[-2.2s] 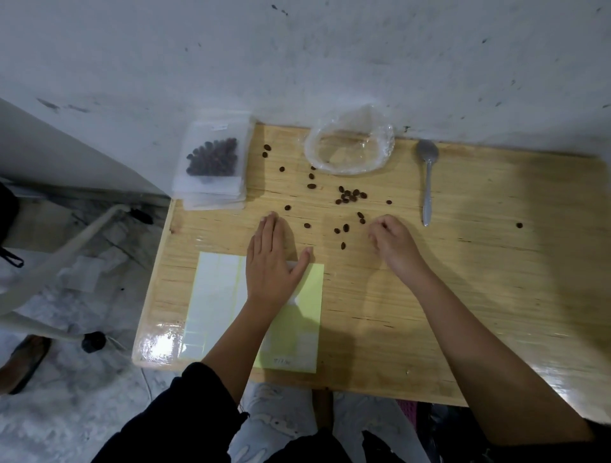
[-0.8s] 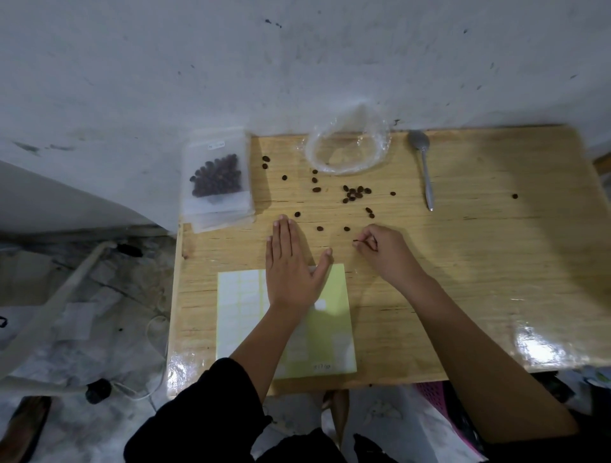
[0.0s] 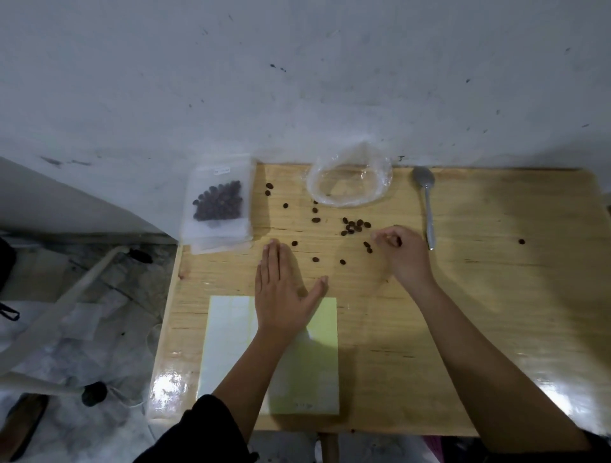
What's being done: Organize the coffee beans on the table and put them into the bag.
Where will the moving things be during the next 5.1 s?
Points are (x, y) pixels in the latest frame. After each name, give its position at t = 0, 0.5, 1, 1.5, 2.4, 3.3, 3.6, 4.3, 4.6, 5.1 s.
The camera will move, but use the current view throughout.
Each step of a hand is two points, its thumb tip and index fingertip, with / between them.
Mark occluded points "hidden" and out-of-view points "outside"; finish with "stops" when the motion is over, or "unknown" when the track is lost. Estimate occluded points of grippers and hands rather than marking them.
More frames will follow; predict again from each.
handful of coffee beans: (397, 242) (378, 226) (384, 225) (371, 226) (366, 225) (360, 260) (380, 264) (385, 248) (399, 261) (410, 248)
right hand: (374, 232)/(375, 238) (364, 222)/(365, 223) (375, 206)/(372, 215) (355, 229)/(355, 227) (349, 225)/(349, 223) (336, 263)/(340, 263) (369, 248)/(368, 254) (363, 248)/(367, 246) (387, 241)/(385, 245) (381, 238)/(382, 244)

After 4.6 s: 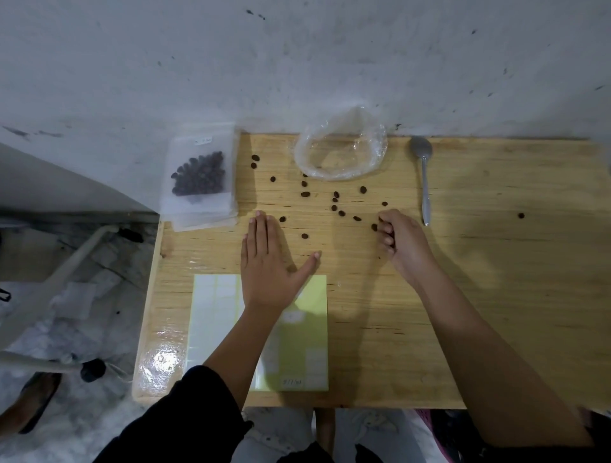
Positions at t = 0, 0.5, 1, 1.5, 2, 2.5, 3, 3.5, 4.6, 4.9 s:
handful of coffee beans: (391, 237) (404, 223) (400, 229) (399, 232) (389, 241) (378, 250) (409, 223) hidden hidden hidden
right hand: (380, 216)/(378, 220) (374, 213)/(375, 219) (376, 219)/(376, 222) (376, 231)/(380, 229) (388, 224)/(394, 230) (381, 219)/(375, 227) (387, 205)/(380, 216) (396, 198)/(385, 206) (378, 209)/(380, 210) (376, 211)/(378, 214)

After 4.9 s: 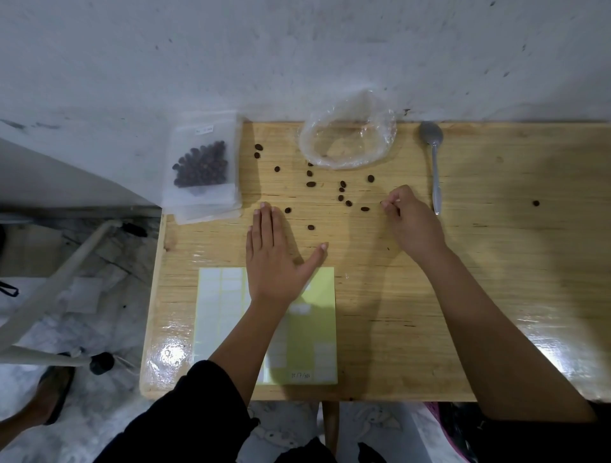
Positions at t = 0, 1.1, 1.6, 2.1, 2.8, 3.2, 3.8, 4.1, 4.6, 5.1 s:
handful of coffee beans: hidden (392, 252) (387, 214) (363, 214) (330, 215) (337, 211) (349, 206) (355, 211) (365, 219) (365, 213)
left hand: (324, 244)/(269, 206) (324, 243)/(270, 206) (324, 243)/(269, 206) (325, 244)/(269, 205) (308, 250)/(268, 223) stops
right hand: (385, 200)/(387, 204) (392, 225)/(390, 236) (367, 205)/(369, 204) (371, 203)/(366, 213) (301, 228)/(306, 225) (305, 226)/(311, 226) (324, 211)/(327, 214) (318, 224)/(323, 222) (357, 202)/(356, 207) (336, 213)/(337, 217)

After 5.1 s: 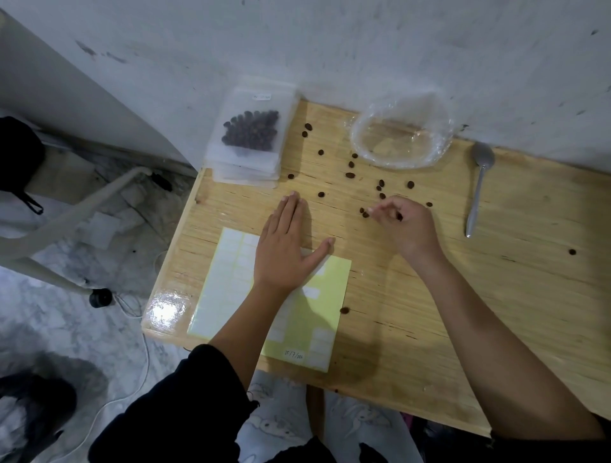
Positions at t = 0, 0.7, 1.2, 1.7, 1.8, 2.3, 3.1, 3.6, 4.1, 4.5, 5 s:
handful of coffee beans: (398, 216) (399, 258) (371, 315) (383, 303) (391, 304) (395, 211) (378, 218) (366, 222) hidden hidden hidden
left hand: (332, 237)/(299, 200) (331, 237)/(299, 198) (327, 238)/(298, 197) (327, 240)/(298, 199) (328, 238)/(298, 199) (328, 236)/(299, 198) (328, 236)/(299, 201) (306, 226)/(289, 205) (264, 214)/(228, 191) stops
right hand: (368, 208)/(369, 213) (396, 241)/(392, 242) (332, 322)/(340, 312) (364, 293)/(360, 304) (387, 283)/(380, 288) (374, 199)/(366, 207) (360, 209)/(360, 209) (358, 202)/(358, 205) (322, 143)/(312, 161) (308, 122)/(312, 125) (311, 125)/(312, 128)

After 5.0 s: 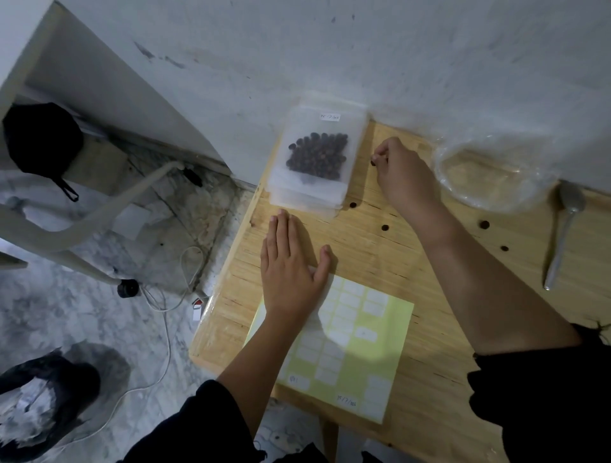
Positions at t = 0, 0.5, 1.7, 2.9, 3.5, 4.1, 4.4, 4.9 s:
handful of coffee beans: hidden hidden hidden (376, 276) (402, 292) (431, 309) (570, 367) outside
left hand: (322, 245)/(285, 215) (323, 245)/(285, 216) (320, 255)/(288, 217) (319, 253)/(287, 216) (319, 253)/(287, 216) (366, 292)/(364, 270) (465, 324)/(460, 293) (511, 314)/(488, 272)
right hand: (379, 151)/(378, 153) (389, 171)/(386, 174) (334, 270)/(338, 264) (363, 271)/(359, 270) (352, 271)/(354, 266) (423, 283)/(433, 297) (573, 337)/(584, 362) outside

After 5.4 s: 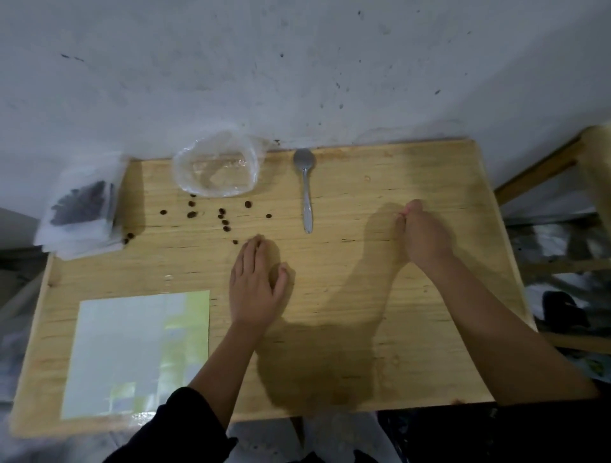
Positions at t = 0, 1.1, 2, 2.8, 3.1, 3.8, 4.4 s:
handful of coffee beans: hidden (256, 236) hidden hidden hidden (287, 215) (285, 212)
left hand: (283, 264)/(264, 241) (189, 264)/(175, 249) (188, 263)/(175, 248) (201, 250)/(191, 236) stops
right hand: (402, 211)/(408, 213) (231, 233)/(238, 244) (244, 230)/(243, 237) (269, 210)/(269, 217) (266, 205)/(267, 213) (275, 195)/(263, 205) (266, 209)/(262, 213)

